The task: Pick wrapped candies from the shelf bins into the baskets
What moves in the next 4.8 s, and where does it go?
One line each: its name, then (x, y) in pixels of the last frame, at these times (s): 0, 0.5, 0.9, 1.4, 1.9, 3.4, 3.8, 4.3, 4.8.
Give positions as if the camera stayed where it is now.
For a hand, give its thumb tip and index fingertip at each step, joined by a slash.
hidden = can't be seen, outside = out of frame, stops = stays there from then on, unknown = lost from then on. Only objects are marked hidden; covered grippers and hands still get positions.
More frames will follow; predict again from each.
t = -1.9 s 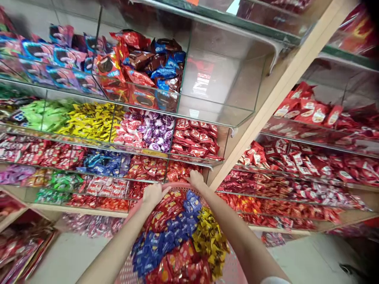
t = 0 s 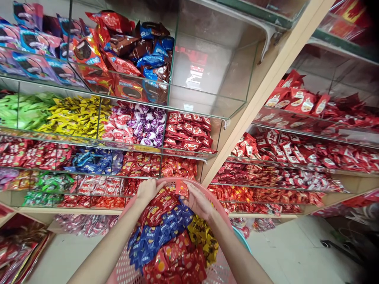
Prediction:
red dotted candy packet: (182, 189) (181, 189) (181, 194) (177, 200) (173, 210) (160, 259) hidden hidden hidden
right hand: (187, 185)/(183, 183) (188, 184)/(181, 183) (178, 201)/(179, 182) (175, 208)/(174, 185) (170, 214)/(170, 207) (157, 279)/(158, 267) (160, 242)/(173, 242) (185, 169)/(189, 167) unknown

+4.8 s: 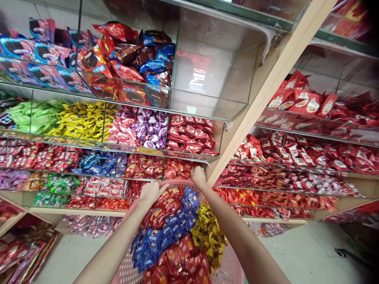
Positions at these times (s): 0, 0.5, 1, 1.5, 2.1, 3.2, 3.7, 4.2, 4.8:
red dotted candy packet: hidden (186, 174) (183, 194) (184, 238) (183, 249) hidden hidden hidden hidden

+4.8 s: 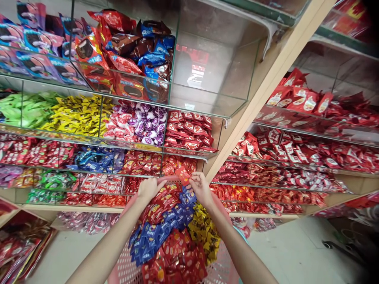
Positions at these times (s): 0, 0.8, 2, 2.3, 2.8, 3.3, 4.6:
red dotted candy packet: (183, 175) (178, 188) (188, 246) (188, 255) (187, 256) hidden hidden
right hand: (190, 179)/(192, 175) (186, 186)/(186, 185) (191, 251)/(193, 247) (190, 255)/(192, 250) (196, 239)/(198, 243) (192, 172)/(193, 170) (183, 174)/(187, 176)

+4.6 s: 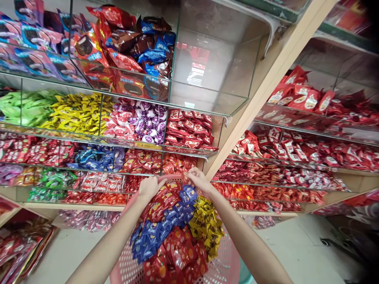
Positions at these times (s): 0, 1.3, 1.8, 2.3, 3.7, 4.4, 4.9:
red dotted candy packet: (184, 174) (180, 220) (184, 232) hidden hidden hidden hidden
red dotted candy packet: hidden hidden hidden hidden hidden (186, 189) (178, 207)
right hand: (184, 172)/(187, 175) (178, 222)/(174, 213) (187, 233)/(186, 226) (189, 229)/(188, 225) unknown

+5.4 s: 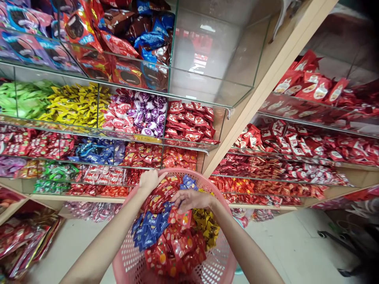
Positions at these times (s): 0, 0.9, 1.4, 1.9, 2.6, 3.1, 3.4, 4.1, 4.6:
red dotted candy packet: (180, 217) (186, 232) hidden hidden hidden hidden hidden hidden hidden
red dotted candy packet: hidden hidden hidden hidden (187, 171) (183, 185) (178, 189) (179, 194) (171, 201)
right hand: (181, 214)/(173, 203) (194, 236)/(185, 236) (183, 165)/(182, 166) (182, 161)/(184, 161) (191, 166)/(190, 169) (186, 176)/(180, 180) (183, 184)/(180, 182) (182, 183)/(174, 189) (171, 210)/(167, 193)

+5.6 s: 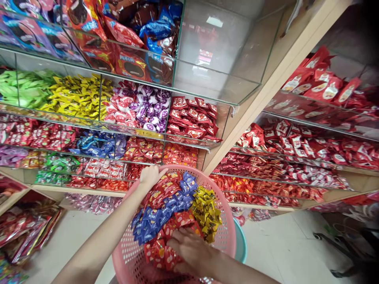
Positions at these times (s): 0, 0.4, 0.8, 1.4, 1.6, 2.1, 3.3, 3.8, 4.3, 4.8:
red dotted candy packet: hidden hidden hidden (173, 156) (177, 153) (188, 171) (173, 218) (170, 229) (168, 229) hidden
right hand: (174, 272)/(170, 248) (169, 271)/(169, 245) (174, 167)/(172, 164) (174, 152)/(174, 154) (183, 149)/(183, 152) (185, 164)/(185, 163) (170, 230)/(167, 220) (170, 238)/(165, 227) (169, 238)/(163, 227) (170, 190)/(172, 190)

